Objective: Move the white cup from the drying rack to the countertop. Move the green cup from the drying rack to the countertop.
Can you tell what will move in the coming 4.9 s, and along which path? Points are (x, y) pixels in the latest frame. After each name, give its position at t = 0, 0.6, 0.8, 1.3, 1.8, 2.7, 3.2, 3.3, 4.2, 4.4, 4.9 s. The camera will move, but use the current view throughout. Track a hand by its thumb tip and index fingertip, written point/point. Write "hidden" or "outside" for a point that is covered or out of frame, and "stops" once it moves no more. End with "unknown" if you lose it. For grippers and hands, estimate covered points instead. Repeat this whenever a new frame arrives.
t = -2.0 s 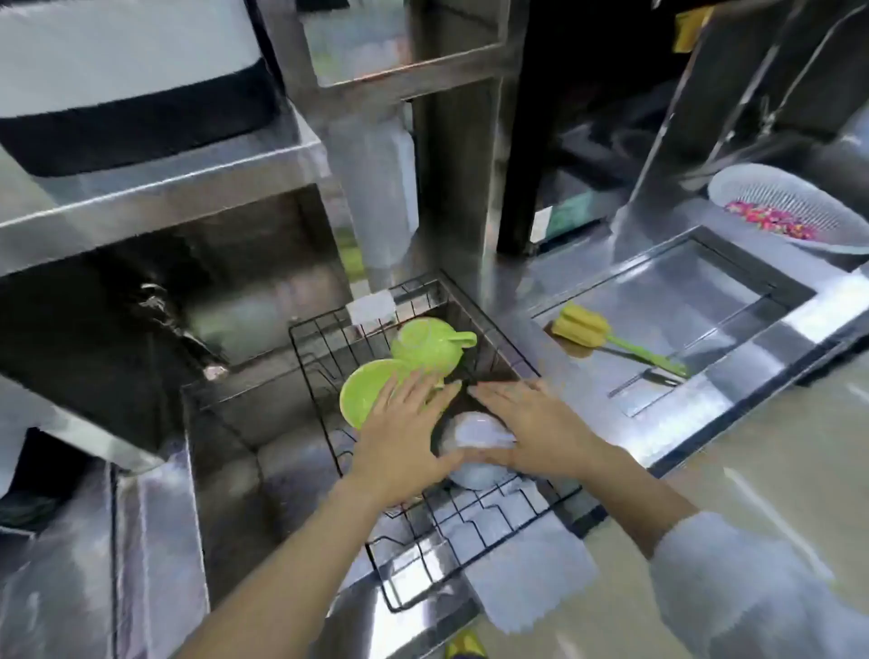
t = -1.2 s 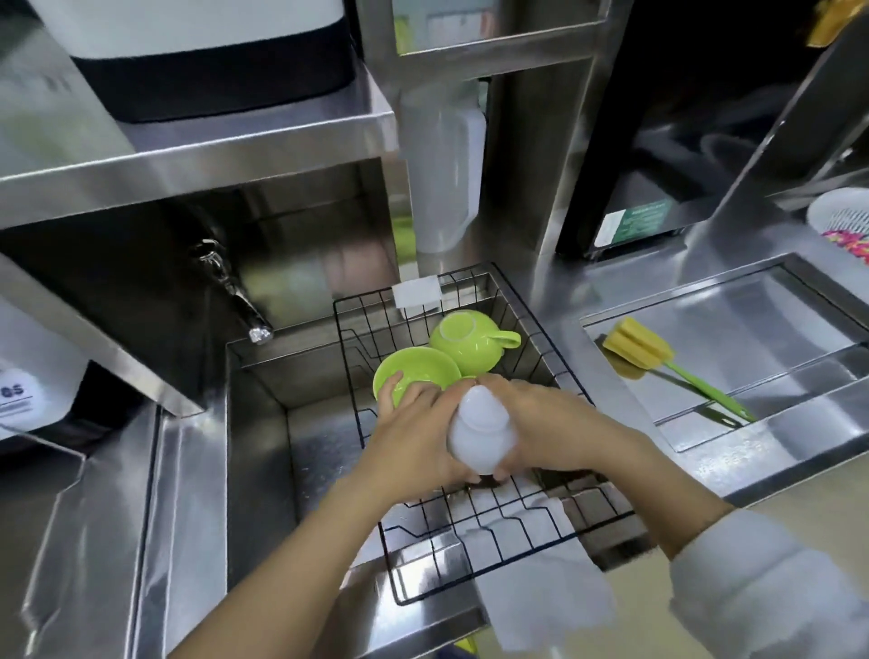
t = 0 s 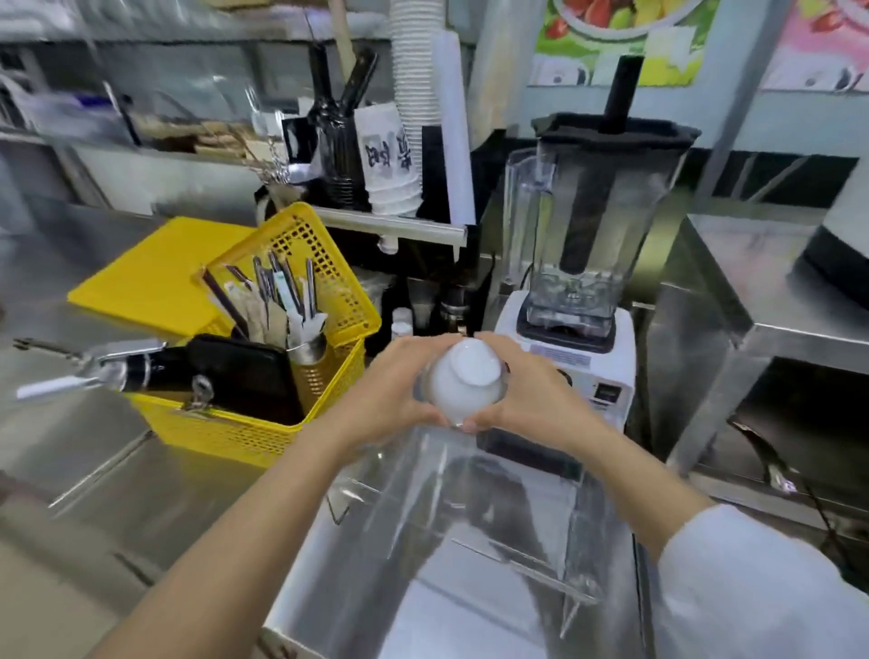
plain white cup: (466, 380) (415, 379) stops
green cup with handle: outside outside outside outside outside outside outside outside (533, 469) (514, 479) (518, 493)
left hand: (464, 423)/(467, 336) (393, 402)/(417, 341) (403, 389)/(415, 335) (762, 496)/(764, 427) outside outside outside outside (554, 531)/(513, 418) (530, 538)/(499, 430) (543, 551)/(503, 434)
right hand: (458, 422)/(468, 334) (402, 405)/(425, 358) (433, 396)/(451, 347) (759, 480)/(755, 412) outside outside outside outside (596, 499)/(591, 485) (564, 509)/(569, 500) (565, 532)/(569, 509)

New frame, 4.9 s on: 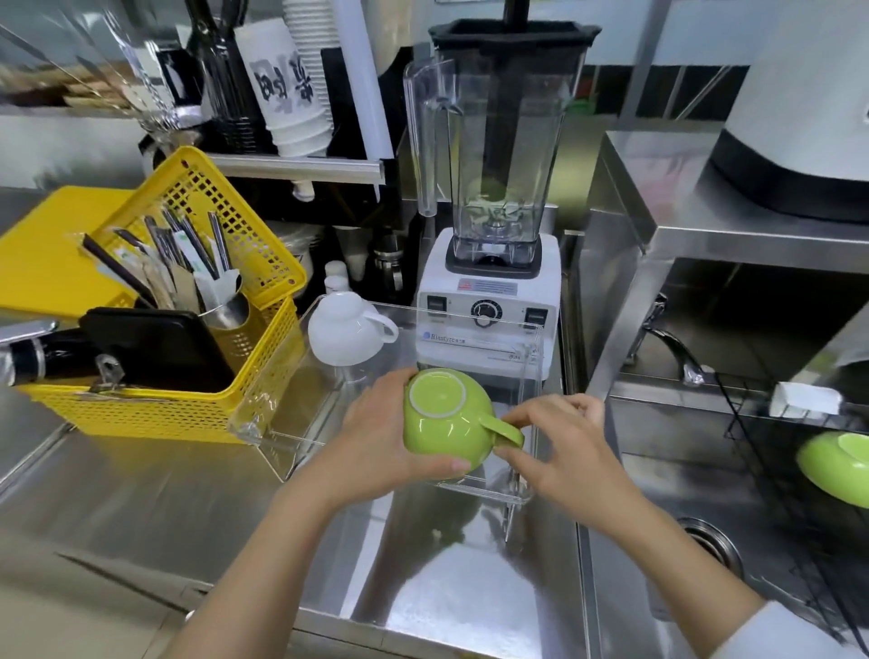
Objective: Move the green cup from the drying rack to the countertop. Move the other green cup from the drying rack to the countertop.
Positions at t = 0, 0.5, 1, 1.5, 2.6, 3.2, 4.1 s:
green cup with handle: (838, 467) (838, 467) (835, 471) (800, 480) (802, 387) (420, 337) (333, 406)
left hand: (471, 466)/(430, 366) (706, 429)/(651, 338) outside/(863, 423) outside/(838, 422) outside (405, 400)/(413, 247) (272, 445)/(326, 341)
right hand: (492, 446)/(497, 426) (666, 430)/(688, 358) outside (865, 506)/outside outside (377, 410)/(427, 251) (266, 440)/(343, 344)

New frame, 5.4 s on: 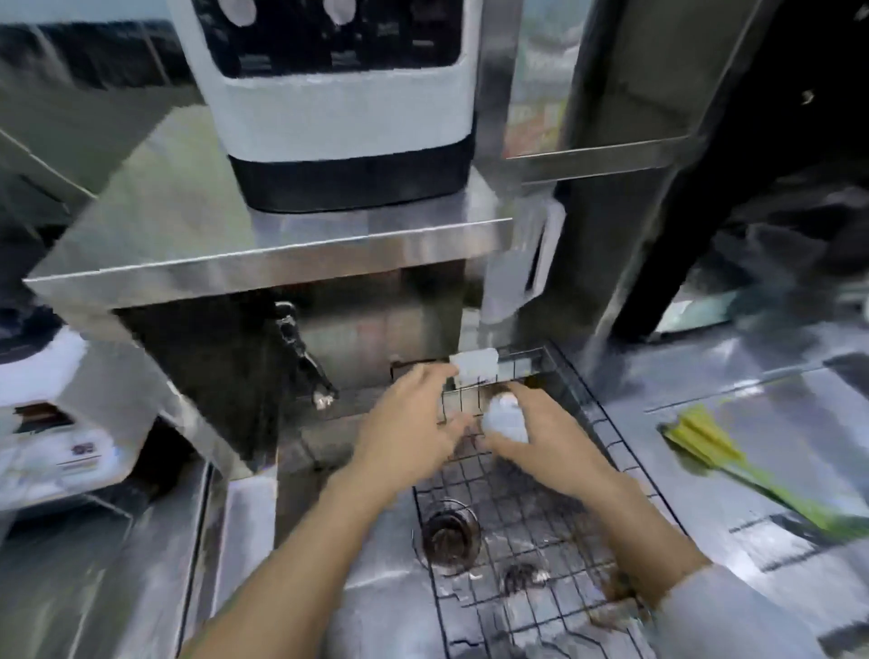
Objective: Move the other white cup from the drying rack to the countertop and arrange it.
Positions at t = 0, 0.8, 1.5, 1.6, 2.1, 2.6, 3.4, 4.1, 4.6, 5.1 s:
white cup with logo and gold handle: (505, 420) (515, 414) (290, 466) (127, 520) outside outside outside outside outside outside
left hand: (471, 411)/(461, 362) (535, 454)/(505, 393) (345, 509)/(312, 397) (227, 548)/(193, 425) outside outside outside outside outside outside
right hand: (478, 438)/(500, 386) (507, 440)/(515, 403) (277, 491)/(316, 405) (128, 553)/(197, 428) outside outside outside outside outside outside

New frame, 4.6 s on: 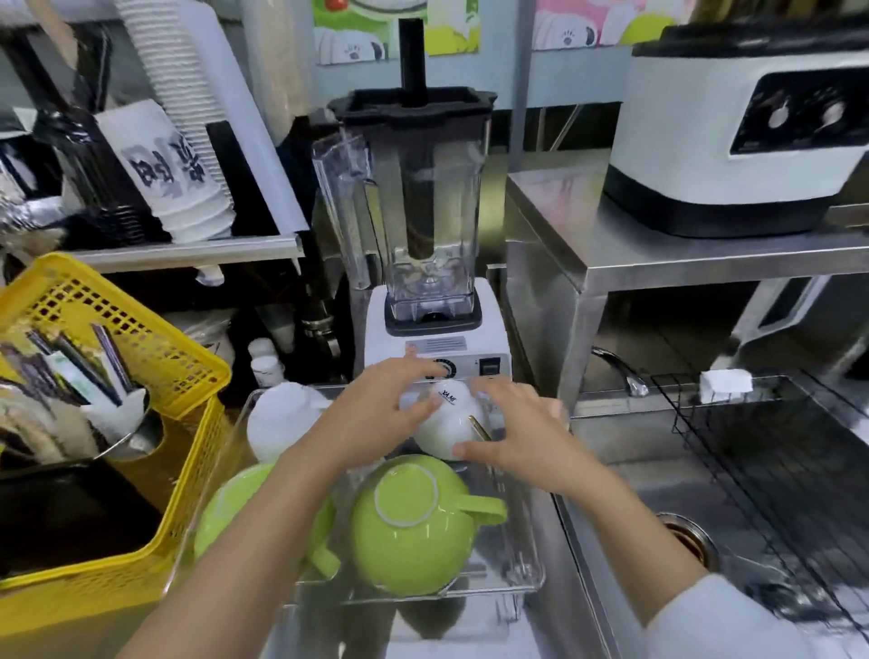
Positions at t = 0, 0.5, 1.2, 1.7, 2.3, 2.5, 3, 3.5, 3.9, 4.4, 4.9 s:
green cup with handle: (413, 524) (413, 524) (413, 524) (411, 523) (435, 524) (426, 527) (380, 562) stops
green cup with handle: (251, 516) (251, 516) (251, 516) (251, 516) (251, 516) (251, 516) (282, 518) (297, 518) (290, 523) stops
white cup with logo and gold handle: (448, 419) (452, 422) (435, 421) stops
left hand: (443, 391)/(450, 367) (455, 395)/(460, 369) (442, 418)/(443, 404) (422, 534)/(414, 440) (440, 566)/(424, 452) (421, 537)/(405, 436) (271, 606)/(262, 453) (266, 551)/(268, 474) (259, 542)/(263, 475) (276, 433)/(261, 389) (286, 433)/(266, 374)
right hand: (449, 442)/(461, 372) (467, 450)/(468, 379) (472, 400)/(481, 365) (478, 485)/(475, 471) (501, 517)/(511, 512) (485, 526)/(483, 483) (320, 562)/(337, 492) (334, 536)/(339, 498) (334, 539)/(334, 497) (348, 406)/(356, 407) (327, 425)/(349, 419)

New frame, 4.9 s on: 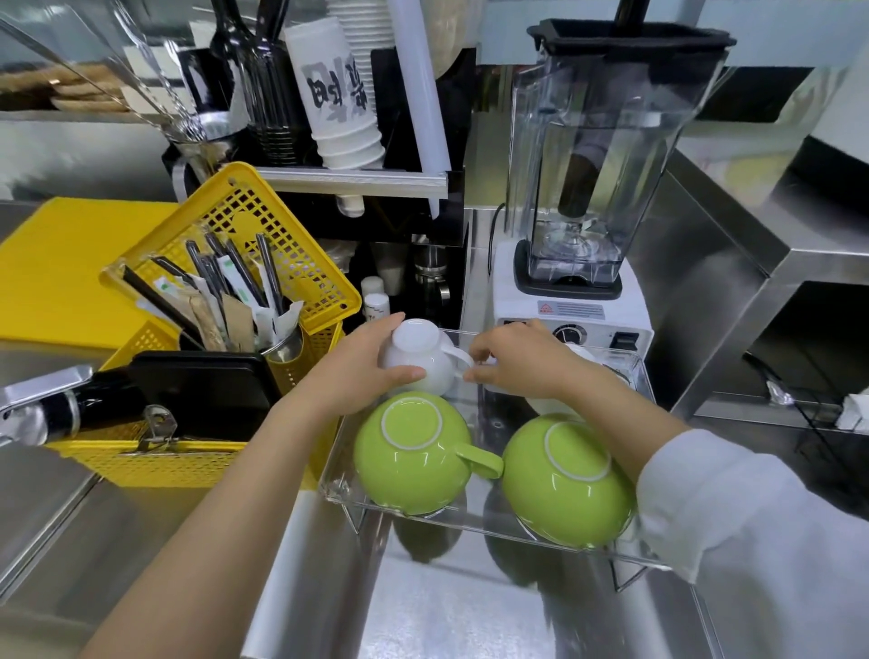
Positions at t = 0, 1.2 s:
left hand: (424, 366)/(405, 308) (429, 411)/(409, 342)
right hand: (460, 367)/(477, 365) (477, 462)/(475, 430)

